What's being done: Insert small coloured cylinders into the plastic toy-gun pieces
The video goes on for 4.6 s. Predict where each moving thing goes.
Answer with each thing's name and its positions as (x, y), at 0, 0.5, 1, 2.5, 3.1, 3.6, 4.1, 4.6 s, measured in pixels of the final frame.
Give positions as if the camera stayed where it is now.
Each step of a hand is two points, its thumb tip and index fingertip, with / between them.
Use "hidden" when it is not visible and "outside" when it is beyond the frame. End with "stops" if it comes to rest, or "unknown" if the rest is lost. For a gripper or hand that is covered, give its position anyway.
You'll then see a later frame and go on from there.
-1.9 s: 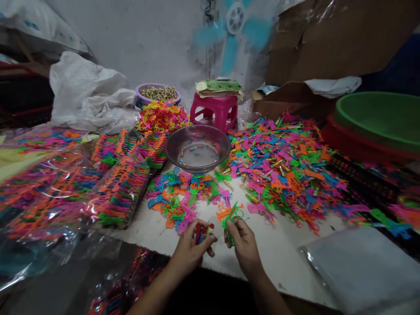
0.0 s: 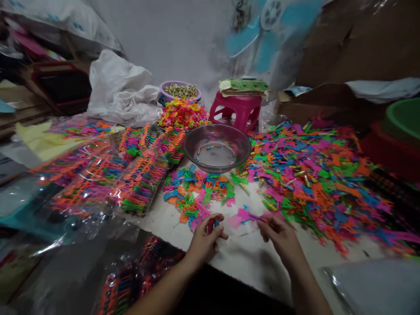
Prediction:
bunch of small coloured cylinders: (211, 226) (215, 231) (215, 233) (216, 230) (216, 226) (216, 226) (215, 226) (218, 237)
pink and blue toy-gun pieces: (243, 217) (240, 225) (238, 227) (231, 235) (233, 239) (233, 238) (231, 239) (230, 243)
left hand: (223, 225)/(221, 215) (230, 231)/(226, 222) (229, 231)/(232, 232) (226, 230)/(222, 237) (226, 229)/(223, 239) (227, 230)/(224, 240) (227, 230)/(223, 240) (234, 250)/(227, 252)
right hand: (259, 219)/(261, 220) (238, 235)/(234, 219) (238, 227)/(244, 234) (232, 229)/(231, 243) (231, 229)/(236, 249) (230, 227)/(235, 247) (228, 226)/(232, 245) (226, 235)/(229, 252)

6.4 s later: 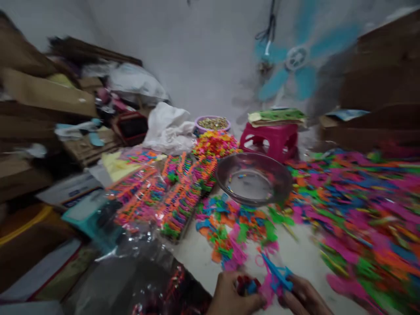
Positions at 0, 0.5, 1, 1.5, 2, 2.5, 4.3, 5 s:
bunch of small coloured cylinders: (247, 285) (205, 243) (168, 206) (245, 273) (246, 271) (255, 286) hidden hidden
translucent grey bowl: (253, 179) (253, 179) (253, 179) (253, 179) (253, 179) (253, 179) (310, 185) (380, 220)
green and pink toy-gun pieces: hidden hidden hidden (321, 277) outside (279, 269) hidden hidden

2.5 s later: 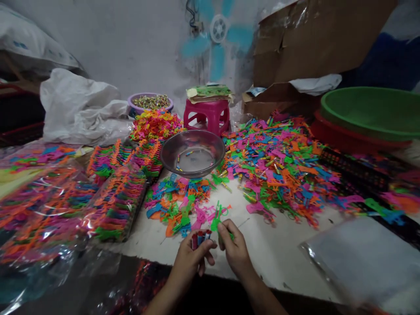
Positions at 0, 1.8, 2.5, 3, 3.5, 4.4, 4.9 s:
bunch of small coloured cylinders: (199, 240) hidden hidden (238, 250) (220, 241) (192, 229) (196, 202)
translucent grey bowl: (193, 153) (231, 147) (264, 160) hidden hidden hidden hidden
right hand: (221, 223)/(222, 237) (262, 167)/(260, 166) (318, 193)/(325, 176) unknown

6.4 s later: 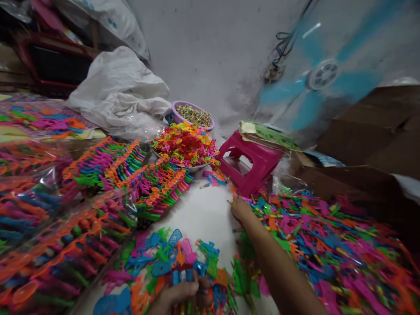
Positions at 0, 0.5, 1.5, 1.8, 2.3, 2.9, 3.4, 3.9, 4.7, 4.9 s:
bunch of small coloured cylinders: (185, 286) (193, 295) (192, 294) (193, 296) (190, 284) outside outside outside hidden hidden
right hand: (230, 204)/(232, 202) outside/(207, 299) (238, 232)/(236, 232) (241, 218)/(239, 217) (207, 197)/(203, 196) outside outside outside unknown

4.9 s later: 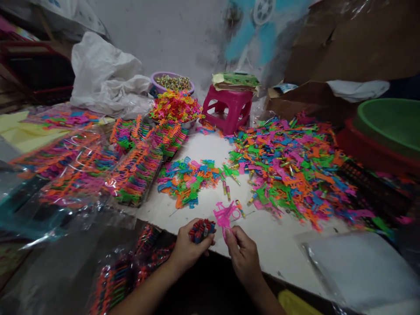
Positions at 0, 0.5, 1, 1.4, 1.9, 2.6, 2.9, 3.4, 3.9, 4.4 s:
bunch of small coloured cylinders: (201, 230) (200, 231) (208, 230) (176, 209) (187, 213) (197, 217) (202, 224) (206, 234) (196, 220) (193, 218)
green and blue toy-gun pieces: hidden hidden hidden hidden (201, 221) (230, 221) (225, 225) (226, 226) (273, 193) hidden
small pink-tipped cylinder: (224, 187) (224, 187) (224, 187) (224, 187) (224, 187) (224, 187) (224, 187) (224, 187) (224, 187) (214, 189)
small pink-tipped cylinder: (228, 192) (228, 192) (228, 192) (228, 192) (228, 192) (228, 192) (228, 192) (228, 192) (228, 192) (219, 194)
left hand: (215, 234)/(212, 229) (214, 237)/(215, 235) (221, 237)/(219, 234) (190, 209)/(187, 207) (202, 215)/(201, 212) (213, 221)/(206, 214) (216, 227)/(210, 224) (215, 237)/(217, 231) (209, 223)/(205, 221) (202, 219)/(202, 217)
right hand: (227, 232)/(230, 247) (225, 234)/(227, 248) (235, 227)/(237, 241) (214, 203)/(214, 197) (207, 231)/(202, 225) (232, 213)/(231, 220) (230, 216)/(230, 226) (229, 218)/(229, 227) (281, 194)/(272, 198) (215, 194)/(215, 193)

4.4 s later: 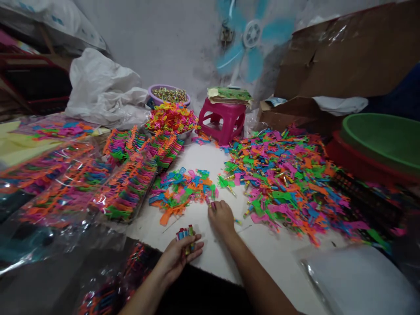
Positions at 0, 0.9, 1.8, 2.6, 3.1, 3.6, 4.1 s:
bunch of small coloured cylinders: (186, 235) (184, 230) (198, 239) (202, 249) (205, 252) (204, 249) (189, 234)
green toy-gun piece: hidden hidden (249, 245) (226, 235) (227, 237) (257, 212) hidden
small yellow cylinder: (236, 222) (236, 222) (236, 222) (236, 222) (236, 222) (236, 222) (207, 229)
small pink-tipped cylinder: (209, 202) (204, 214) stops
small pink-tipped cylinder: (214, 207) (213, 218) stops
left hand: (196, 236)/(196, 233) (196, 230)/(195, 227) (211, 242)/(206, 241) (216, 250)/(214, 242) (216, 256)/(216, 245) (217, 252)/(212, 243) (201, 235)/(199, 231)
right hand: (210, 208)/(210, 206) (215, 197)/(215, 195) (262, 224)/(256, 217) (224, 244)/(225, 254) (226, 246)/(226, 255) (259, 220)/(252, 218) (211, 236)/(211, 229)

